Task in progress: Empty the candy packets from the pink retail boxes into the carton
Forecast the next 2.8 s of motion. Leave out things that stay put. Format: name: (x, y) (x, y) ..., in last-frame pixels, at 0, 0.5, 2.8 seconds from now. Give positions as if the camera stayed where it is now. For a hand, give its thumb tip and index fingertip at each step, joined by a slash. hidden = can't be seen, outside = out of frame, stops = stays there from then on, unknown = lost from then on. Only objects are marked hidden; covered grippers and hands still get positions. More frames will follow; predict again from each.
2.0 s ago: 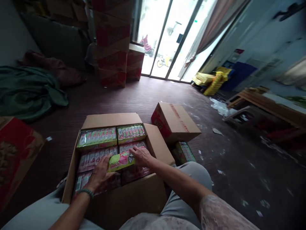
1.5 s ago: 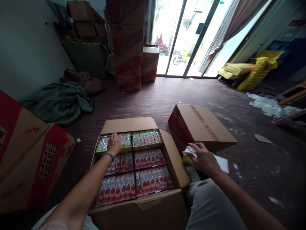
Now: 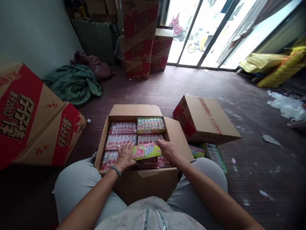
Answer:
green candy box: (146, 151) (147, 151) (221, 158)
green candy box: (151, 124) (151, 124) (153, 142)
left hand: (138, 163)/(135, 144) (133, 161)/(132, 150) (138, 149)/(141, 137)
right hand: (159, 144)/(157, 145) (136, 156)/(136, 156) (174, 135)/(171, 135)

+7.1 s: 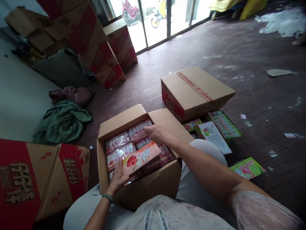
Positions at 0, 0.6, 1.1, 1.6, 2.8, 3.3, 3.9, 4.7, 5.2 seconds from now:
pink strawberry candy box: (141, 158) (158, 150) (147, 148) (249, 128) stops
pink strawberry candy box: (120, 155) (120, 155) (120, 155) (120, 155) (127, 155) (150, 158) (156, 156) (172, 120) (187, 132)
small cutter blade: hidden hidden hidden (151, 133) hidden hidden hidden (160, 130) (163, 114)
left hand: (130, 173)/(124, 155) (132, 173)/(128, 164) (127, 170)/(122, 161) (144, 145)/(141, 140) (120, 149)/(114, 153) (137, 182)/(130, 162) (137, 178)/(132, 164) (157, 141)/(156, 137) (150, 147)/(145, 150)
right hand: (147, 133)/(146, 134) (132, 171)/(134, 171) (178, 133)/(179, 135) (151, 137)/(154, 139) (147, 135)/(151, 139) (137, 167)/(138, 167) (134, 172)/(136, 171) (160, 135)/(163, 137) (164, 118)/(166, 123)

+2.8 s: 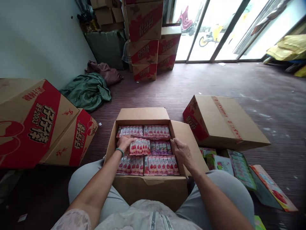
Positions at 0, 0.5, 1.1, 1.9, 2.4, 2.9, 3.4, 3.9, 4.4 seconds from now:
pink strawberry candy box: (135, 147) (156, 161) (160, 162) (192, 138) (199, 156) stops
pink strawberry candy box: (161, 165) (161, 165) (161, 165) (161, 165) (161, 165) (158, 163) (153, 149) (139, 156) (139, 155)
small cutter blade: hidden hidden hidden (201, 144) (198, 129) (191, 128) (181, 130) hidden hidden
left hand: (136, 139)/(127, 140) (142, 177)/(140, 155) (141, 173)/(141, 159) (185, 151)/(179, 146) (161, 151)/(154, 151) (161, 164)/(156, 152) (144, 159)/(143, 144) (123, 171)/(120, 156) (121, 172)/(122, 159)
right hand: (172, 141)/(173, 146) (149, 164)/(148, 164) (142, 166)/(143, 167) (201, 149)/(199, 152) (198, 134)/(196, 139) (192, 130)/(189, 134) (181, 133)/(179, 137) (126, 164)/(126, 164) (145, 155)/(145, 158)

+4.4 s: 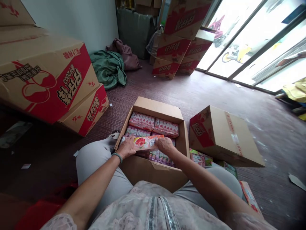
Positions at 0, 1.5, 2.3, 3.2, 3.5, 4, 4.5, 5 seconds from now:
pink strawberry candy box: (147, 143) (213, 174) stops
pink strawberry candy box: hidden (135, 149) (162, 146) (159, 146) (157, 142) (219, 145) (202, 161) (202, 161)
pink strawberry candy box: (166, 128) (166, 128) (166, 128) (166, 128) (166, 128) (166, 128) (169, 128) (168, 137)
small cutter blade: hidden (187, 130) hidden hidden (195, 135) (233, 135) (229, 134) (212, 131)
left hand: (135, 151)/(137, 141) (144, 152)/(143, 142) (159, 153)/(157, 139) (152, 149)/(149, 141) (149, 145)/(148, 138) (204, 150)/(198, 150) (165, 131)/(166, 122) (159, 136)/(164, 129)
right hand: (159, 143)/(157, 145) (190, 133)/(189, 136) (184, 139)/(183, 141) unknown

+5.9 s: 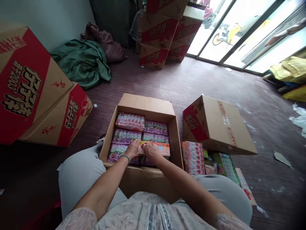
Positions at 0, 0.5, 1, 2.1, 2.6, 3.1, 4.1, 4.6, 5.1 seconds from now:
pink strawberry candy box: (155, 149) (146, 140) (214, 160) stops
pink strawberry candy box: (130, 121) (130, 121) (130, 121) (132, 132) (154, 151) (155, 151) (203, 139) (236, 173) (236, 173)
small cutter blade: hidden hidden hidden (188, 132) hidden hidden (227, 140) (239, 134) (221, 130)
left hand: (143, 150)/(142, 143) (144, 146)/(138, 140) (205, 158)/(197, 157) (130, 135)/(128, 130) (139, 158)/(140, 143) (141, 150)/(142, 144) (207, 146)/(198, 146) (156, 134)/(153, 133) (155, 137)/(147, 135)
right hand: (147, 148)/(146, 148) (189, 145)/(186, 146) unknown

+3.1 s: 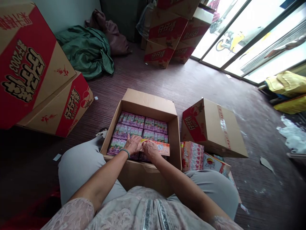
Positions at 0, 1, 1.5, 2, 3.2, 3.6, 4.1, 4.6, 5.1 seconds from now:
pink strawberry candy box: (155, 148) (211, 143) (235, 174) stops
purple candy box: (155, 136) (155, 136) (155, 136) (157, 138) (164, 138) (160, 139) (151, 147) (150, 146) (164, 137)
small cutter blade: hidden (229, 142) (238, 137) (222, 132) (218, 127) hidden hidden hidden (210, 153)
left hand: (142, 146)/(143, 140) (208, 146)/(198, 146) (157, 132)/(154, 131) (156, 135)/(148, 132) (174, 134)/(164, 125) (155, 140)/(148, 125) (139, 157)/(139, 140) (138, 153)/(140, 144) (155, 139)/(150, 136)
right hand: (147, 147)/(146, 146) (233, 146)/(221, 143) (239, 138)/(227, 139) (224, 132)/(214, 135) (218, 129)/(211, 132) (191, 133)/(187, 136) (147, 149)/(145, 149) (158, 146)/(156, 146) (212, 157)/(205, 157)

